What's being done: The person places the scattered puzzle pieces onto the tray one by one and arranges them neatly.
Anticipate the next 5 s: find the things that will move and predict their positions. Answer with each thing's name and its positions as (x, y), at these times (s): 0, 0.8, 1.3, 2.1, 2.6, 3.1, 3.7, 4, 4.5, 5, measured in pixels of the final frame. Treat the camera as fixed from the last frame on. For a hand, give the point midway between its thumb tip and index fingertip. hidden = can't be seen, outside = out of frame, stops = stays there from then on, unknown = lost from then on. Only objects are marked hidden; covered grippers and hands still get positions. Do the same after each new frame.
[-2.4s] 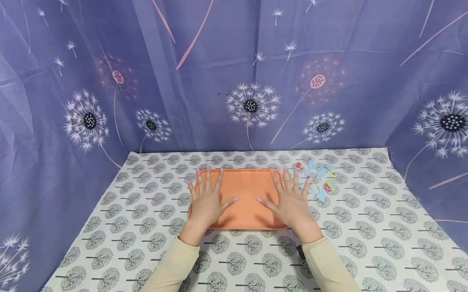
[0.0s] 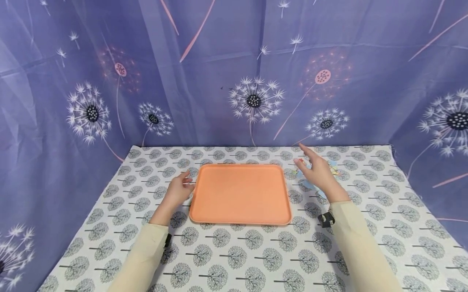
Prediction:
blue puzzle piece with yellow-green edge: (298, 173) (298, 173) (298, 172) (295, 168) (278, 161) (258, 159) (231, 160) (220, 162) (209, 169) (208, 173)
left hand: (194, 178) (197, 188) stops
right hand: (300, 151) (305, 165) (302, 170) (300, 166) (285, 158) (264, 156) (235, 157) (225, 159) (213, 166) (211, 171)

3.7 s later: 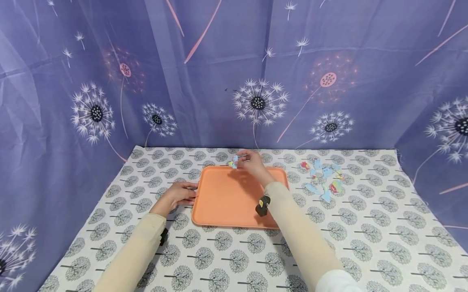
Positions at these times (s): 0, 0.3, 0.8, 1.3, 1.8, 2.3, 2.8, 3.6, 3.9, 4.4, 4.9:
blue puzzle piece with yellow-green edge: (234, 162) (223, 163) (212, 170) (210, 175) stops
right hand: (238, 159) (228, 161) (215, 168) (214, 173) (213, 173) (215, 169) (227, 159) (273, 150) (291, 150) (306, 156) (309, 162)

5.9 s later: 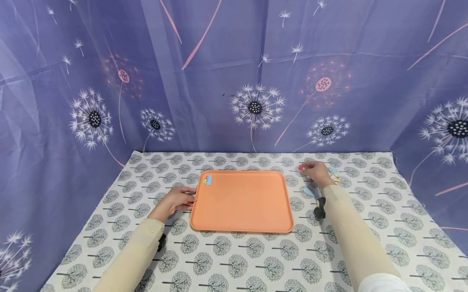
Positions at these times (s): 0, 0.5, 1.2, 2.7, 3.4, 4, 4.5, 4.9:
red puzzle piece: (302, 168) (301, 167) (296, 163) (237, 164) (219, 174) (217, 178) stops
right hand: (304, 169) (304, 167) (300, 161) (241, 162) (222, 173) stops

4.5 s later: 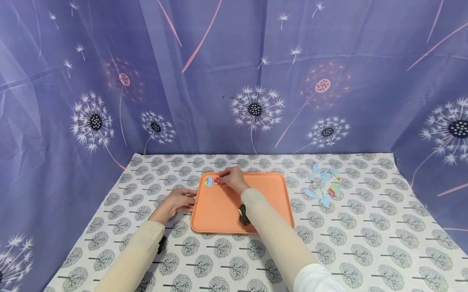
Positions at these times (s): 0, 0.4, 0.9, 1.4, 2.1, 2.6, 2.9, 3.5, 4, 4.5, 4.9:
long blue patterned puzzle piece: (313, 181) (313, 181) (313, 181) (313, 181) (313, 181) (313, 181) (313, 181) (312, 180) (312, 179) (311, 176) (299, 170)
right hand: (221, 179) (221, 176) (230, 168) (254, 159) (296, 161) (317, 170) (319, 176) (316, 180) (316, 177) (314, 171) (304, 167)

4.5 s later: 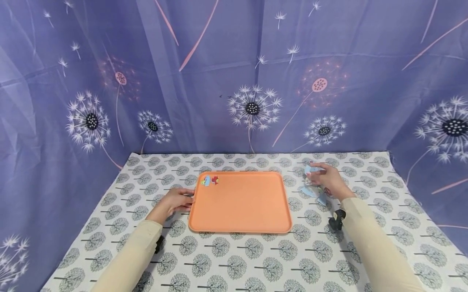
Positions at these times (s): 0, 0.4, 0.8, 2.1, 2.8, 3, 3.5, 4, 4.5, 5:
long blue patterned puzzle piece: (308, 174) (297, 169) (287, 166) (241, 166) (224, 177) (223, 180) stops
right hand: (311, 170) (301, 166) (291, 163) (246, 164) (228, 174) (227, 176) (227, 179) (228, 179) (235, 176) (252, 169)

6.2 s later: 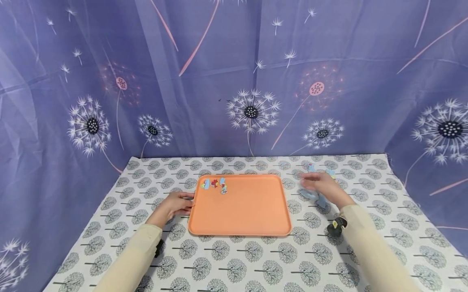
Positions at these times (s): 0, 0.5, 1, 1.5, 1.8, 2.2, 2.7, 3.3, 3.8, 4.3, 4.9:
long light blue puzzle piece: (306, 195) (306, 195) (305, 195) (304, 190) (299, 184) (279, 175) (255, 173) (234, 180) (231, 183) stops
right hand: (303, 179) (309, 193) (308, 195) (307, 187) (301, 181) (282, 172) (258, 169) (237, 176) (233, 179) stops

